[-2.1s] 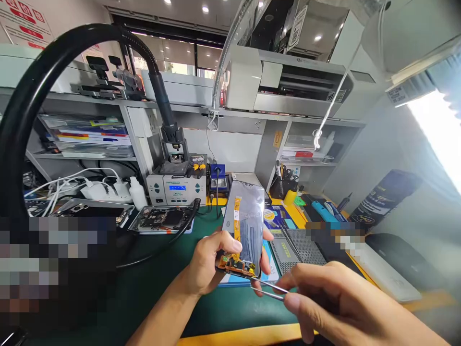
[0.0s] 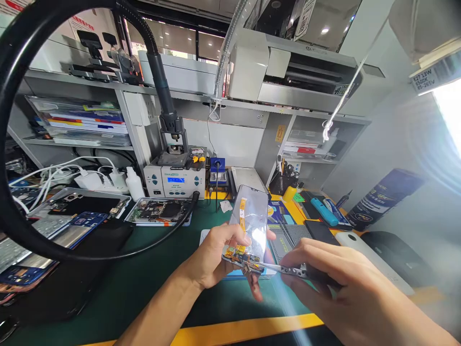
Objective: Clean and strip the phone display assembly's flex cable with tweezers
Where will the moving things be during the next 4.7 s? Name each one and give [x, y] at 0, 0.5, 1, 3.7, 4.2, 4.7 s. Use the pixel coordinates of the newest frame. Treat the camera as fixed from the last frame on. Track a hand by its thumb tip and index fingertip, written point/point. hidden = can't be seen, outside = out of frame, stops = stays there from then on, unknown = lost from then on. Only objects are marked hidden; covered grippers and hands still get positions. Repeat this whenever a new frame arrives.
phone display assembly with orange flex cable: [248, 231] [252, 235] [254, 240] [257, 236] [265, 248] [273, 278]
metal tweezers: [290, 271] [288, 276] [286, 281] hidden hidden [285, 311]
left hand: [248, 240]/[275, 239] [246, 242]/[276, 246] [246, 249]/[277, 261] [262, 277]/[283, 255] [258, 283]/[271, 282] [263, 269]/[269, 274]

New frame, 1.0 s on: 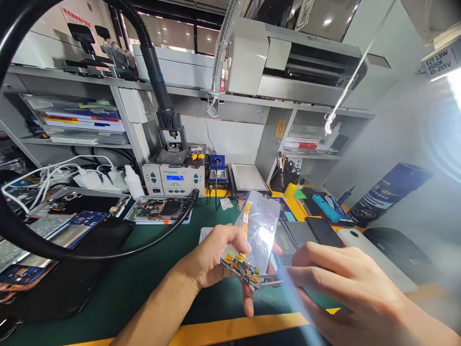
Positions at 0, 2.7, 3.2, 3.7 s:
phone display assembly with orange flex cable: [254, 238] [256, 234] [265, 246] [273, 277]
metal tweezers: [287, 280] hidden hidden [285, 311]
left hand: [245, 247]/[277, 259] [262, 276]/[283, 253] [258, 282]/[270, 281] [263, 267]/[269, 273]

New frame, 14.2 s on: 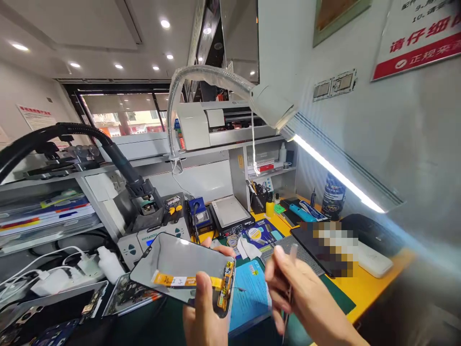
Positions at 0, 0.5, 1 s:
phone display assembly with orange flex cable: [184, 273] [205, 287] [231, 305]
metal tweezers: [290, 288] [280, 274] [274, 251]
left hand: [198, 265]/[201, 248] [249, 303]/[228, 256] [239, 258]/[256, 273]
right hand: [276, 248]/[269, 284] [250, 270]/[269, 292] [252, 257]/[251, 259]

